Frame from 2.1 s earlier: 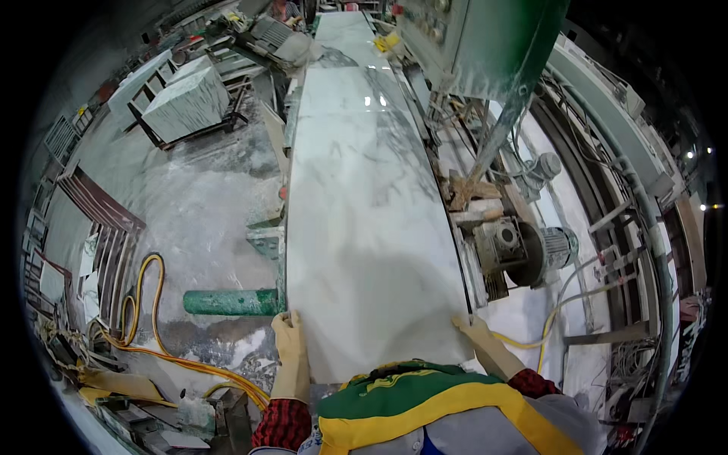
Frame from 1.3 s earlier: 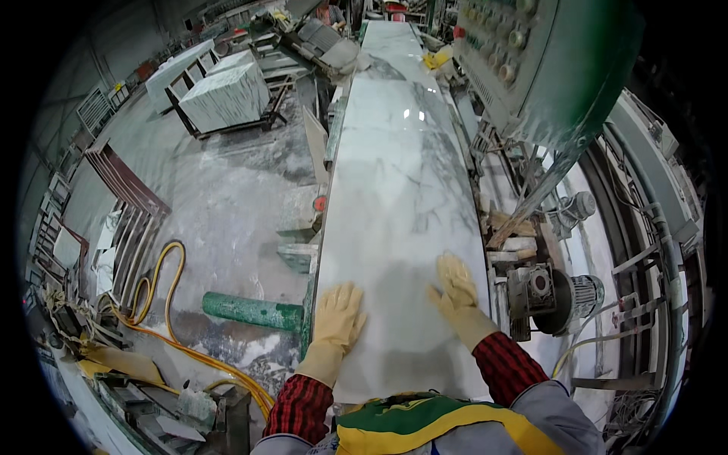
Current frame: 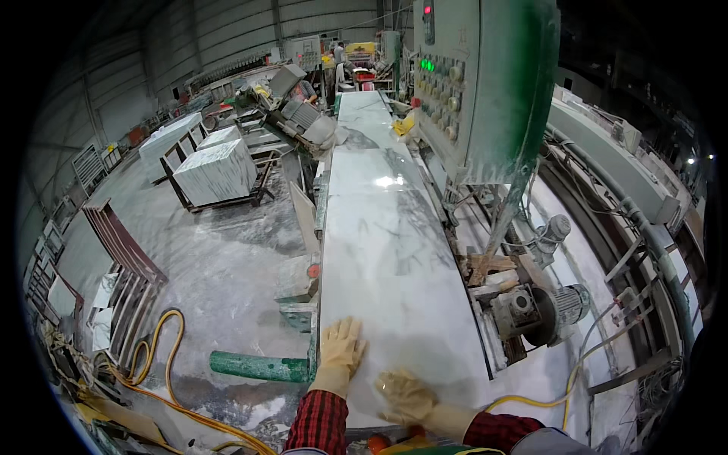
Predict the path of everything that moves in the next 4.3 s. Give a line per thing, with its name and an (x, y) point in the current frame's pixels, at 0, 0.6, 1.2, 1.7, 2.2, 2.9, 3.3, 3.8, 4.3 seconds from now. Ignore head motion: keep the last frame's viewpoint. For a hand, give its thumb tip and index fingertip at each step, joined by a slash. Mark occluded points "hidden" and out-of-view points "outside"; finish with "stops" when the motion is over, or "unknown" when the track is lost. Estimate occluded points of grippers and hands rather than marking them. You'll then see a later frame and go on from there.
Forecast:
white marble tile with faint veins: (400, 339) (398, 351) (394, 354) (388, 361) stops
left hand: (363, 341)/(356, 321) (310, 415)/(301, 398) outside outside outside outside unknown
right hand: (383, 409)/(381, 378) (378, 413)/(374, 385) (362, 410)/(356, 385) (491, 376)/(498, 356) outside/(465, 450) outside outside unknown

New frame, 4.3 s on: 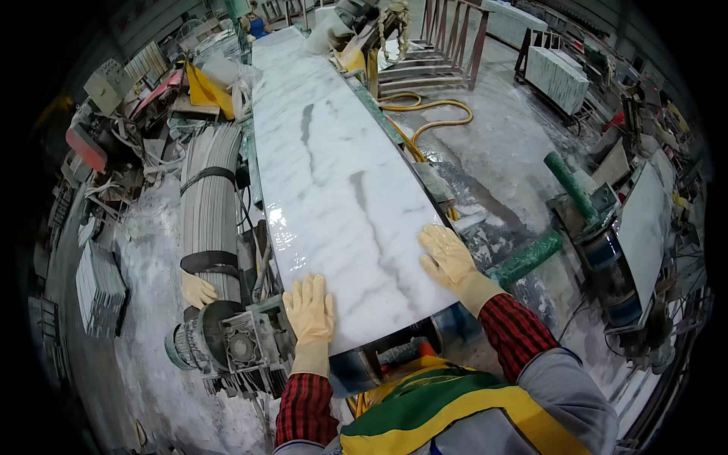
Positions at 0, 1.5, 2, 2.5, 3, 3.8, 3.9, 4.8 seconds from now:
white marble tile with long grey vein: (367, 248) (360, 257) (360, 254) (357, 254) (359, 257) (356, 261) (357, 262) (367, 265)
left hand: (330, 297)/(319, 278) (324, 302)/(314, 283) (323, 300)/(313, 281) (320, 288)/(311, 270) (317, 285)/(308, 266) (316, 289)/(308, 271) (317, 289)/(309, 271) (324, 295)/(314, 277)
right hand: (423, 259)/(423, 235) (431, 282)/(434, 257) (450, 313)/(454, 290) (451, 307)/(454, 288) (435, 292)/(437, 269) (438, 297)/(441, 275) (439, 298)/(442, 276) (444, 304)/(447, 282)

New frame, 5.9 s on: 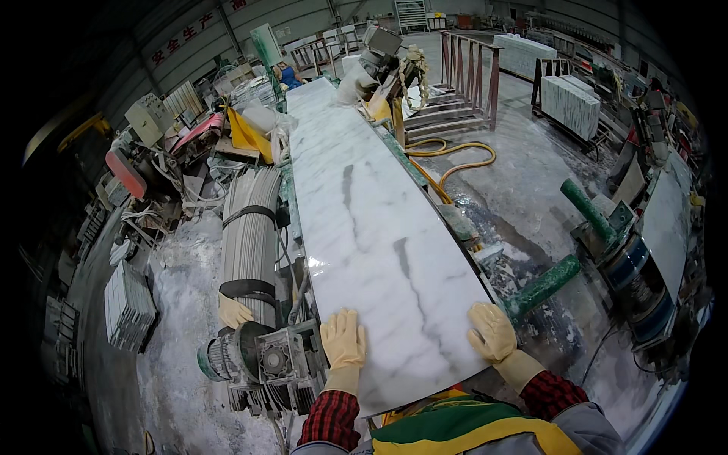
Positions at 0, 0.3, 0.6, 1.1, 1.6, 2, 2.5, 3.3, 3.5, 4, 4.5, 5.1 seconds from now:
white marble tile with long grey vein: (400, 315) (401, 316) (402, 317) (403, 318) (407, 321) (403, 321) (406, 325) (413, 327) (420, 332) (419, 327) (414, 344) (434, 316)
left hand: (362, 329)/(353, 312) (361, 331)/(352, 313) (362, 332)/(354, 315) (364, 335)/(354, 319) (365, 340)/(356, 322) (351, 317)/(342, 297) (347, 317)/(339, 299) (379, 418)/(376, 400) (398, 402)/(393, 380) (406, 413)/(404, 392) (364, 276)/(356, 271) (345, 247)/(327, 238)
right hand: (475, 330)/(474, 314) (475, 332)/(474, 318) (476, 334)/(475, 320) (452, 353)/(451, 332) (442, 366)/(438, 345) (443, 369)/(441, 350) (446, 373)/(441, 352) (441, 377)/(439, 358) (452, 375)/(450, 358) (452, 407)/(453, 414) (452, 415)/(444, 412) (449, 403)/(445, 395)

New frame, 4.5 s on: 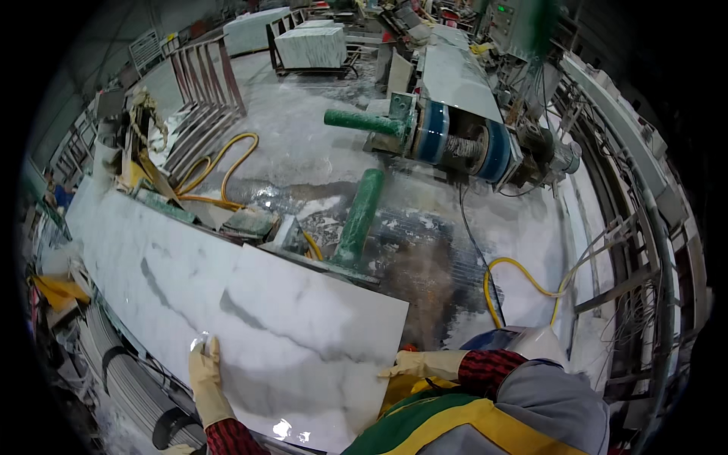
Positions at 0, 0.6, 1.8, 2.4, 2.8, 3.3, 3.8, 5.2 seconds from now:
white marble tile with long grey vein: (301, 353) (288, 322) (457, 169) (457, 154) (456, 151) (454, 156) (454, 154) (454, 141)
left hand: (210, 340)/(204, 340) (171, 336)/(157, 338) (396, 171)/(388, 169) (411, 140)/(399, 150) (407, 138)/(397, 149) (406, 145)/(396, 147) (408, 140)/(398, 143) (439, 123)/(435, 112)
right hand: (395, 368)/(386, 371) (378, 368)/(369, 363) (497, 169)/(495, 173) (504, 196)/(502, 200) (500, 187)/(501, 194) (502, 188)/(502, 196) (501, 187)/(502, 196) (467, 128)/(476, 118)

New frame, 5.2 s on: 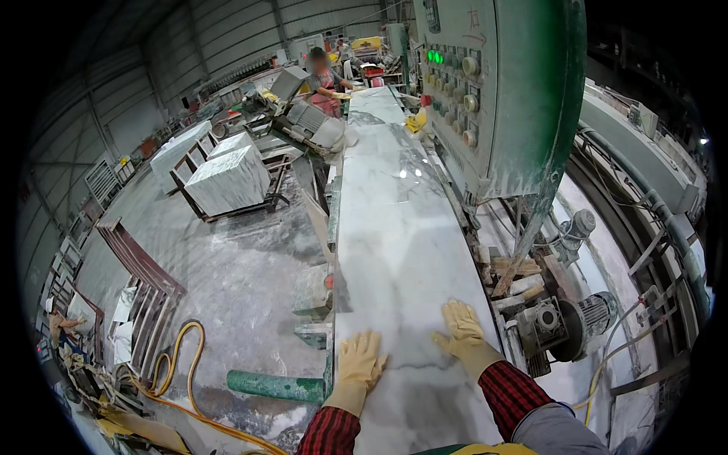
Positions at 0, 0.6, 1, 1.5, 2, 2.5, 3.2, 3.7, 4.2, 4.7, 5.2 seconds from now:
white marble tile with long grey vein: (415, 381) (413, 378) (411, 376) (420, 367) (443, 355) (426, 367) (419, 359) (421, 361) (418, 362) (418, 352) (411, 346)
left hand: (385, 357)/(375, 334) (389, 332)/(375, 306) (388, 329)/(376, 303) (390, 323)/(378, 297) (387, 335)/(390, 313) (371, 437)/(386, 413) (351, 423)/(367, 399) (357, 424)/(367, 399) outside/(294, 454) outside outside
right hand: (434, 337)/(446, 306) (429, 324)/(441, 292) (429, 320)/(441, 289) (448, 410)/(462, 382) (486, 416)/(483, 409) (490, 405)/(482, 409) (492, 400)/(490, 398) (461, 422)/(459, 422) (379, 428)/(375, 418) (333, 422)/(327, 411) (425, 409)/(415, 392)

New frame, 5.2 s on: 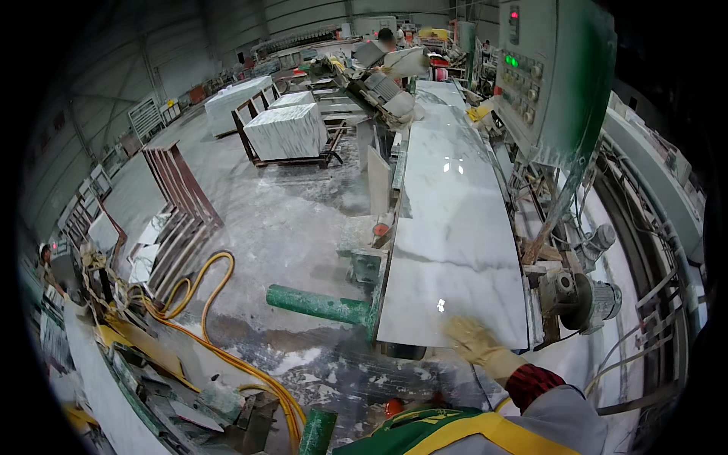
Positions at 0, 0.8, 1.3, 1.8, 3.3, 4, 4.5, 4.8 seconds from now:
white marble tile with long grey vein: (455, 279) (444, 295) stops
white marble tile with short grey streak: (119, 404) (119, 404) hidden hidden outside hidden hidden hidden
right hand: (452, 346)/(447, 327) (493, 379)/(494, 363) (431, 447)/(427, 442) outside outside/(178, 453) outside outside outside

